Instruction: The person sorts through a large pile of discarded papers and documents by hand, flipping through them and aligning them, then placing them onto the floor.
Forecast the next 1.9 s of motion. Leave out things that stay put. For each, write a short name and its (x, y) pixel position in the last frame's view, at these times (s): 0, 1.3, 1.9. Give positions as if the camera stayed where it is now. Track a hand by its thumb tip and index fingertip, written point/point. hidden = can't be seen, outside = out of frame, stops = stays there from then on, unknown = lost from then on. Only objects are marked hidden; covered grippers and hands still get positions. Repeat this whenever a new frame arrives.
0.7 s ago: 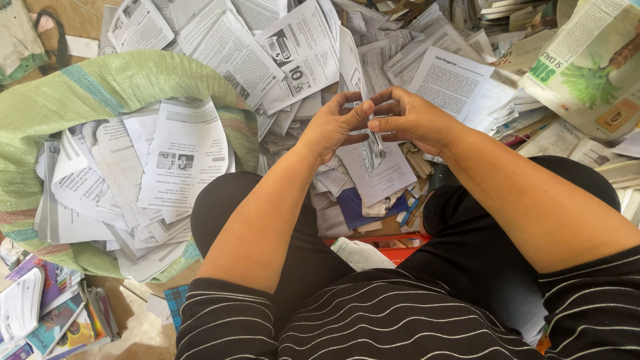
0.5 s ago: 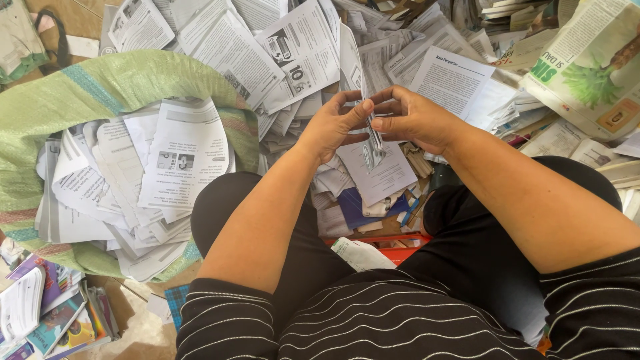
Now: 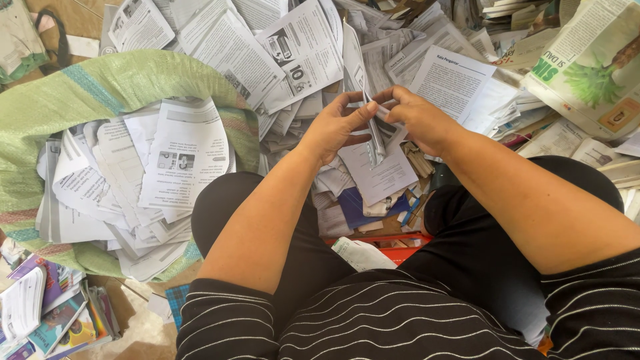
left hand: (371, 104)/(366, 98) (369, 104)/(364, 97) (361, 131)/(363, 108)
right hand: (388, 114)/(374, 102) (382, 119)/(374, 101) (367, 107)/(384, 87)

